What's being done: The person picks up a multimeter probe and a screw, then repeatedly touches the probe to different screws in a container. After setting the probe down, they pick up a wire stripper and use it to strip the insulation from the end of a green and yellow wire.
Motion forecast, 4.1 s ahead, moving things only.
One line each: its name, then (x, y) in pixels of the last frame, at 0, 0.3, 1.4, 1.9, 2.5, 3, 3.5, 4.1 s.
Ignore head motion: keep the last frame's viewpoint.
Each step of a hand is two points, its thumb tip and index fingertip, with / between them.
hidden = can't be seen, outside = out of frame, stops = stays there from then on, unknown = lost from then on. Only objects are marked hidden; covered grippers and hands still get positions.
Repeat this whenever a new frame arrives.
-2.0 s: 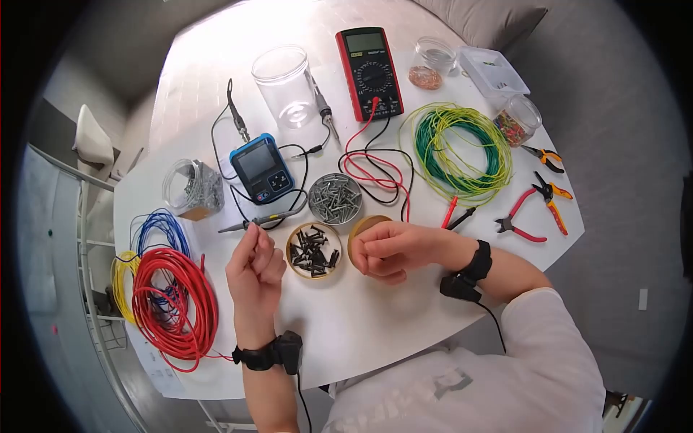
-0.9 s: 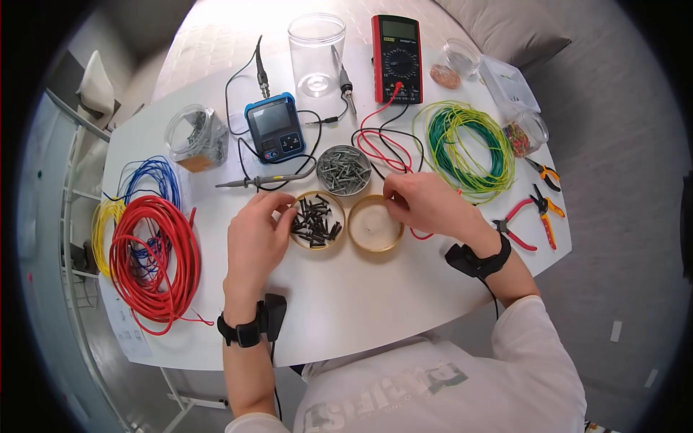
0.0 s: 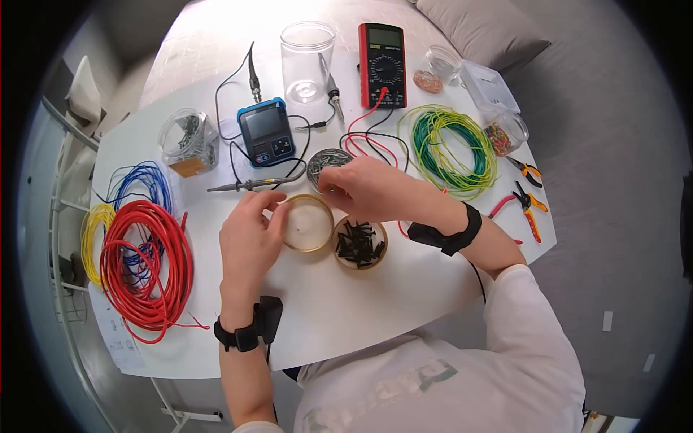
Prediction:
red and black multimeter probes: hidden hidden (294, 167) (285, 178) (287, 182) (274, 174) (275, 179) (274, 185)
left hand: (285, 205)/(281, 201) (282, 208)/(278, 201) (269, 189)/(288, 161) (273, 181)/(288, 160) (263, 181)/(284, 173) (249, 178)/(267, 162) (261, 181)/(277, 167) (282, 184)/(288, 166)
right hand: (336, 196)/(334, 191) (437, 211)/(423, 200) (309, 184)/(301, 161) (305, 191)/(301, 181) (307, 188)/(311, 175) (313, 189)/(304, 177) (310, 183)/(305, 175) (311, 189)/(301, 180)

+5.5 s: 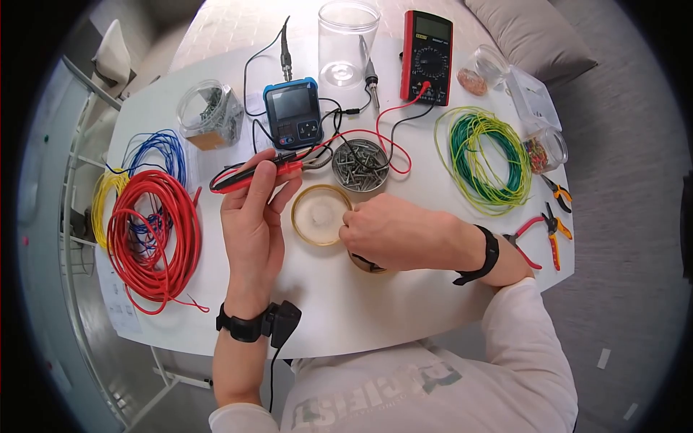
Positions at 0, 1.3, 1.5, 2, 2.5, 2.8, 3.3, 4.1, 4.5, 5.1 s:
red and black multimeter probes: (262, 173) (273, 176) (272, 175) (268, 175) (254, 172) (248, 174) (248, 173) (255, 173) (272, 176) (272, 175)
black screw: hidden (316, 167) (315, 165) (313, 164) (320, 163) (304, 224) stops
left hand: (263, 167)/(272, 152) (276, 173)/(284, 160) (271, 172)/(281, 158) (272, 171)/(277, 157) (251, 165)/(260, 152) (245, 164)/(254, 151) (252, 164)/(260, 151) (256, 165)/(265, 152) (278, 171)/(285, 158) (279, 171)/(286, 156)
right hand: (373, 245)/(372, 238) (340, 169)/(310, 159) (339, 171)/(311, 160) (339, 173)/(310, 158) (343, 166)/(321, 164) (364, 221)/(364, 216) (372, 241)/(367, 236) (342, 166)/(329, 164) (337, 161)/(317, 157) (337, 166)/(314, 163)

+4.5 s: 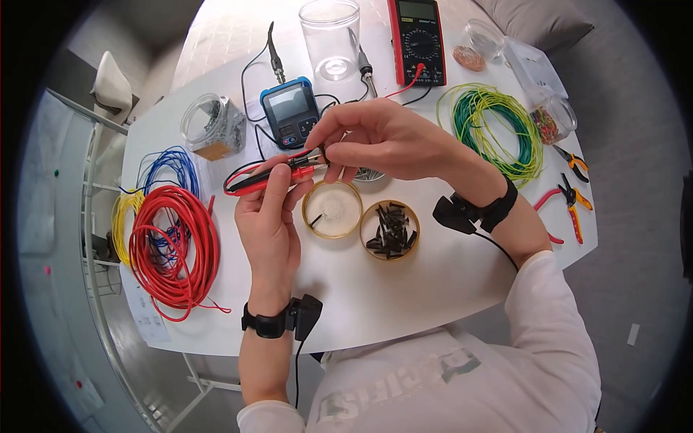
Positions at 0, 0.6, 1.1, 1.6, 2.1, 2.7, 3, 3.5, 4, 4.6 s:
black screw: (324, 155) (322, 157) (323, 150) (311, 223) stops
left hand: (278, 170)/(285, 156) (280, 169)/(286, 155) (266, 167)/(274, 154) (265, 168)/(272, 155) (264, 167)/(272, 155) (277, 171)/(284, 157) (288, 171)/(293, 158) stops
right hand: (332, 152)/(313, 152) (333, 157)/(311, 158) (341, 156)/(324, 157) (370, 217)/(363, 211) (388, 235)/(381, 227) (375, 167)/(365, 168) (349, 123)/(339, 131) (349, 159)/(322, 153) (349, 164)/(318, 151) (355, 162)/(322, 150)

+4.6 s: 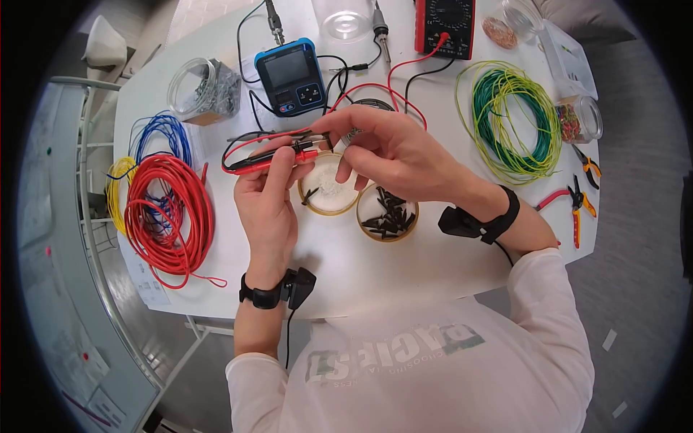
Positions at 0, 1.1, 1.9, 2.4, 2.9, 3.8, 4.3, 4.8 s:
red and black multimeter probes: (276, 159) hidden (264, 160) (279, 161) (284, 160) (260, 157) (259, 157) (268, 159)
black screw: (329, 142) (350, 199) stops
black screw: hidden hidden (351, 147) (341, 147) (336, 148) (327, 166) stops
right hand: (356, 152)/(320, 134) (402, 199)/(399, 194) (360, 152)/(351, 154) (354, 146)/(332, 143) (352, 161)/(328, 148) (358, 188)/(353, 178) (393, 201)/(395, 195) (381, 210)/(379, 202)

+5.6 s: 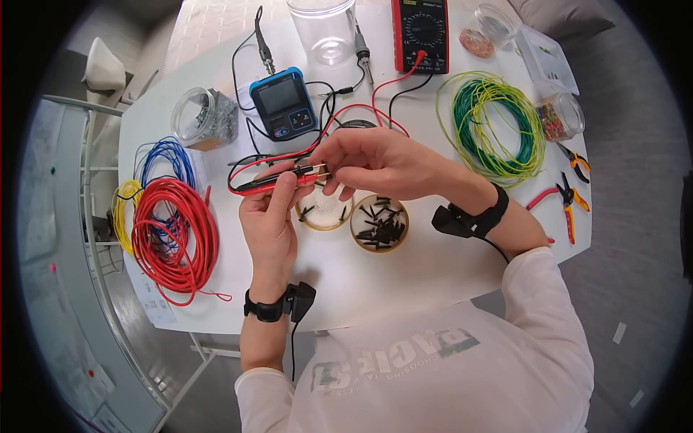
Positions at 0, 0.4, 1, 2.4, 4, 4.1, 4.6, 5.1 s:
red and black multimeter probes: (278, 182) (273, 181) (265, 179) hidden hidden (262, 182) (271, 181) (279, 182)
black screw: (326, 171) (325, 171) (327, 176) (343, 186) stops
black screw: hidden hidden hidden hidden (338, 214) (331, 200) (325, 165) (325, 167)
right hand: (341, 176)/(315, 168) (344, 178)/(319, 169) (346, 177)/(324, 167) (364, 204)/(365, 194) (360, 214)/(362, 203) (351, 200)/(355, 193) (335, 160)/(320, 158) (339, 170)/(311, 160)

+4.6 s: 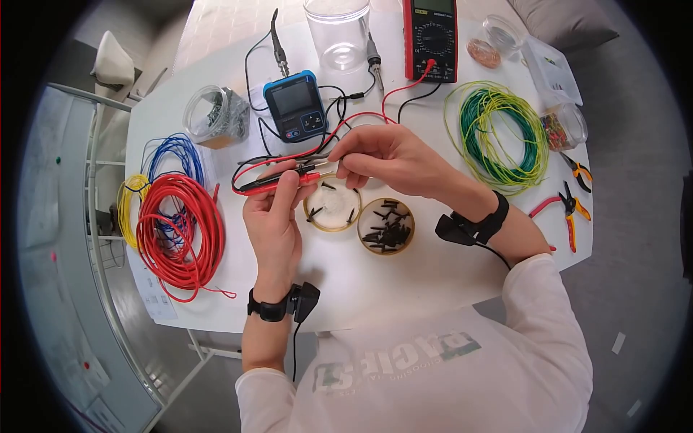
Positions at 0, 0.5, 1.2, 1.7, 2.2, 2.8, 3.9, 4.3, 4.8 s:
black screw: (339, 165) (339, 167) (340, 169) (336, 180) (331, 190) stops
black screw: hidden hidden hidden hidden hidden (345, 177) (340, 170) (336, 180) (331, 193)
right hand: (347, 162)/(332, 159) (350, 171)/(323, 161) (354, 172)/(326, 164) (357, 182)/(340, 173) (386, 219)/(389, 211) (354, 182)/(337, 179) (354, 178)/(326, 168) (355, 192)/(333, 177) (390, 227)/(391, 221)

